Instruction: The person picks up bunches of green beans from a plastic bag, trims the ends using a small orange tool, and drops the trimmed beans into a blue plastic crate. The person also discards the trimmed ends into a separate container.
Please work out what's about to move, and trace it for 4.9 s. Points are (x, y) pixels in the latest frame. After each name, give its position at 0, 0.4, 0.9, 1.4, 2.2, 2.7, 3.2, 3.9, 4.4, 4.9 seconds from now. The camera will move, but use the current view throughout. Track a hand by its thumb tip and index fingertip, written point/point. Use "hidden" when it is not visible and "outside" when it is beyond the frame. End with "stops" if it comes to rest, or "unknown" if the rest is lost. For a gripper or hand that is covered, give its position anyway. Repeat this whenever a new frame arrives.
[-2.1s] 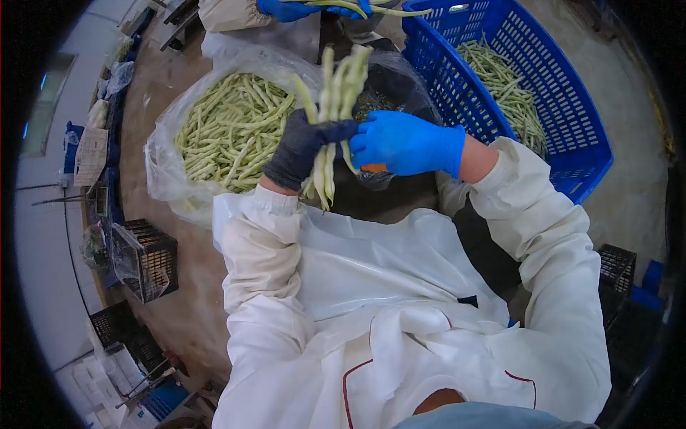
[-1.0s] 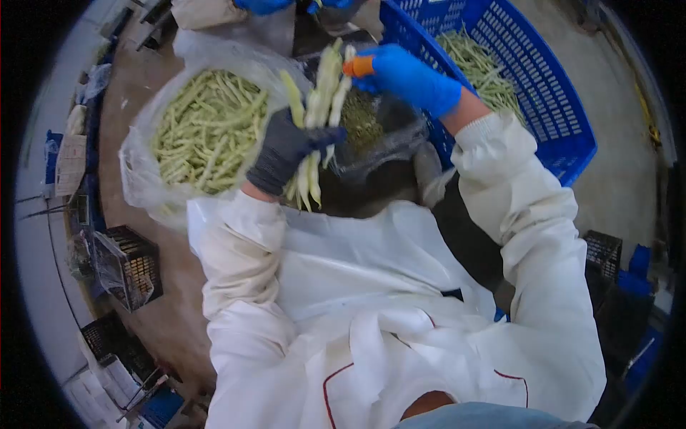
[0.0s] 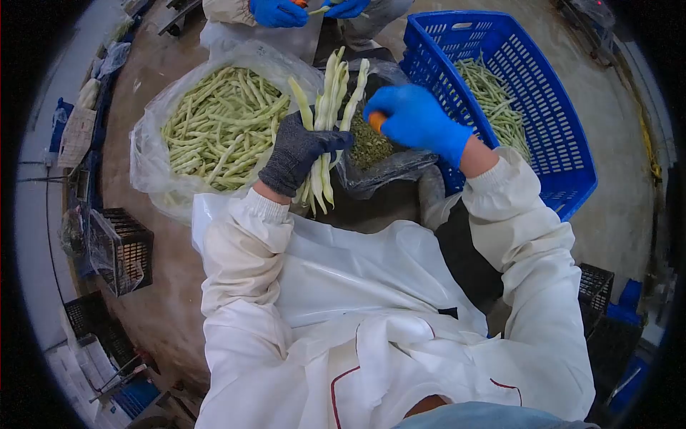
bunch of green beans: (325, 129) (285, 112) (336, 126) (325, 123) (325, 125) (285, 117) (322, 124) (302, 117) (311, 120) (325, 120)
small orange trimming tool: (377, 121) (413, 227) (398, 94) (381, 128) (381, 134) (433, 208) (380, 108) (367, 142) (418, 79) (385, 105)
single pale green bean: hidden hidden hidden hidden (353, 96) (297, 94) (343, 105) (314, 98) (322, 97) (340, 103)
left hand: (349, 138)/(341, 123) (312, 116)/(308, 107) (355, 145)/(345, 123) (347, 133)/(338, 118) (347, 137)/(338, 122) (304, 113)/(310, 104) (340, 127)/(344, 113) (324, 112)/(320, 92) (329, 122)/(329, 95) (346, 128)/(344, 106)
right hand: (378, 120)/(371, 115) (409, 223)/(392, 231) (403, 93)/(384, 75) (380, 130)/(373, 124) (383, 133)/(370, 128) (420, 210)/(402, 218) (389, 113)/(359, 96) (369, 144)/(360, 147) (406, 80)/(385, 85) (370, 115)/(356, 120)

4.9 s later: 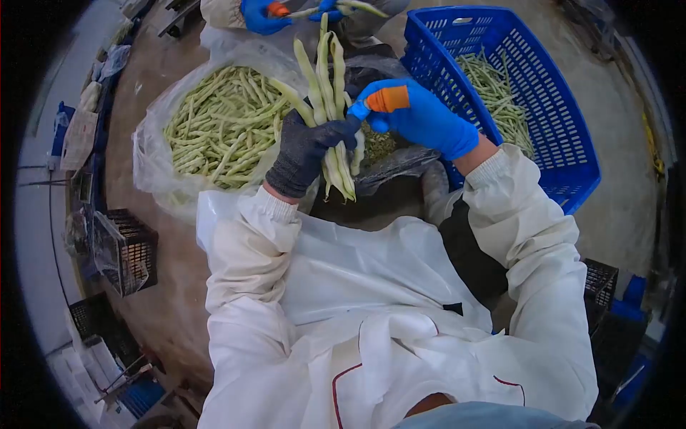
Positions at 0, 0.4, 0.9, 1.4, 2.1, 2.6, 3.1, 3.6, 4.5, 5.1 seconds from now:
bunch of green beans: (327, 116) (254, 108) (244, 110) (280, 108) (285, 111) (284, 110) (282, 109) (279, 108) (239, 114) (273, 102)
small orange trimming tool: (386, 100) (443, 98) (409, 103) (361, 127) (367, 133) (369, 138) (366, 140) (369, 141) (363, 145) (358, 135)
single pale green bean: (341, 99) (302, 110) (289, 109) (319, 106) (325, 114) (326, 118) (324, 120) (321, 120) (286, 108) (303, 96)
left hand: (348, 123)/(345, 102) (253, 87)/(259, 73) (231, 87)/(241, 73) (276, 89)/(285, 72) (288, 92)/(296, 75) (290, 90)/(296, 76) (292, 90)/(294, 75) (285, 90)/(292, 74) (223, 85)/(237, 71) (269, 80)/(278, 64)
right hand: (371, 110)/(357, 116) (413, 114)/(400, 102) (411, 106)/(412, 95) (359, 128)/(347, 130) (367, 137)/(349, 138) (370, 143)/(347, 147) (361, 141)/(343, 147) (363, 144)/(341, 149) (361, 147)/(340, 145) (354, 134)/(335, 118)

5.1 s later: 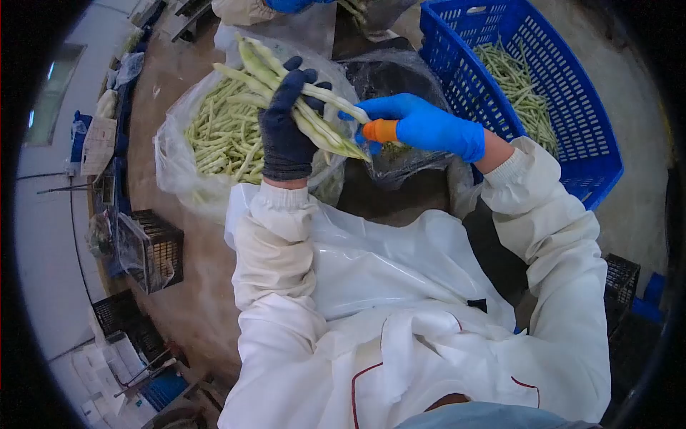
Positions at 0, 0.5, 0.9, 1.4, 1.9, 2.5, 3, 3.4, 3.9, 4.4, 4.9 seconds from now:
bunch of green beans: (292, 102) (333, 104) (349, 118) (362, 124) (340, 101) (254, 100) (315, 98) (297, 98) (338, 100) (338, 100) (293, 91)
small orange trimming tool: (379, 131) (464, 66) (428, 71) (430, 94) (410, 93) (392, 99) (378, 104) (402, 79) (405, 97) (419, 87) (406, 99)
single pale green bean: hidden (351, 78) (387, 105) (390, 112) (377, 84) (252, 82) (335, 76) (393, 69) hidden hidden hidden
single pale green bean: hidden hidden hidden hidden hidden hidden hidden hidden (363, 100) (370, 92) (313, 80)
left hand: (286, 80)/(293, 63) (359, 110)/(359, 83) (377, 121)/(378, 102) (384, 130)/(378, 116) (367, 105)/(364, 85) (246, 81)/(250, 64) (335, 86)/(340, 68) (310, 81)/(311, 63) (356, 114)/(350, 100) (355, 113)/(352, 99) (305, 82)/(309, 66)
right hand: (374, 130)/(355, 114) (463, 60)/(457, 36) (418, 70)/(405, 64) (435, 86)/(421, 76) (403, 90)/(393, 98) (432, 128)/(423, 122) (373, 105)/(357, 99) (394, 83)/(383, 78) (400, 101)/(390, 88) (420, 81)/(410, 71) (404, 101)/(398, 101)

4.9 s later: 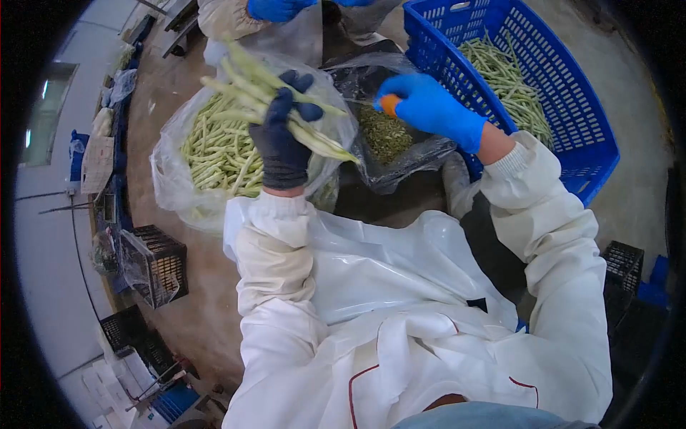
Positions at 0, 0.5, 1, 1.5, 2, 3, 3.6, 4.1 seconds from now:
bunch of green beans: (277, 107) (241, 123) (278, 122) (277, 122) (277, 118) (348, 114) (285, 116) (320, 122)
small orange trimming tool: (389, 105) (395, 102) (369, 116) (386, 123) (450, 64) (411, 66) (386, 114) (367, 148)
single pale green bean: (295, 94) (255, 108) (289, 106) (295, 111) (390, 58) hidden hidden hidden
left hand: (287, 97)/(291, 81) (221, 117)/(233, 83) (271, 111)/(285, 78) (272, 111)/(286, 81) (292, 107)/(296, 79) (370, 125)/(365, 113) (289, 103)/(293, 84) (327, 112)/(329, 91)
right hand: (387, 107)/(381, 107) (394, 100)/(378, 90) (366, 117)/(348, 120) (372, 123)/(345, 123) (451, 66)/(446, 56) (403, 78)/(386, 72) (386, 115)/(368, 106) (363, 137)/(356, 134)

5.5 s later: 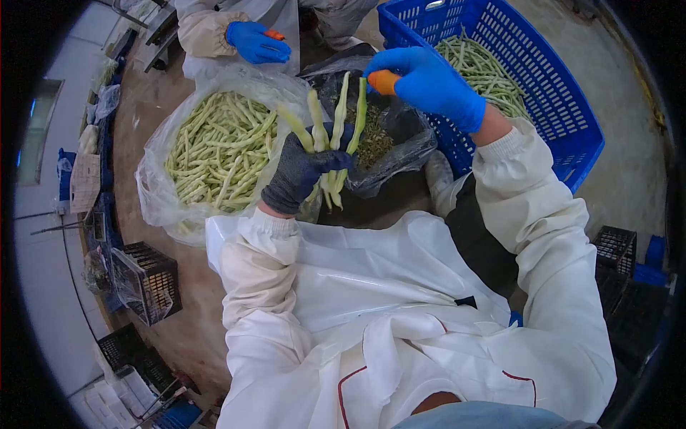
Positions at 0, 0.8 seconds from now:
bunch of green beans: (330, 148) (311, 134)
small orange trimming tool: (383, 83) (352, 97)
left hand: (343, 156)/(344, 131) (322, 130)/(324, 111)
right hand: (378, 84)/(367, 79) (344, 99)/(329, 91)

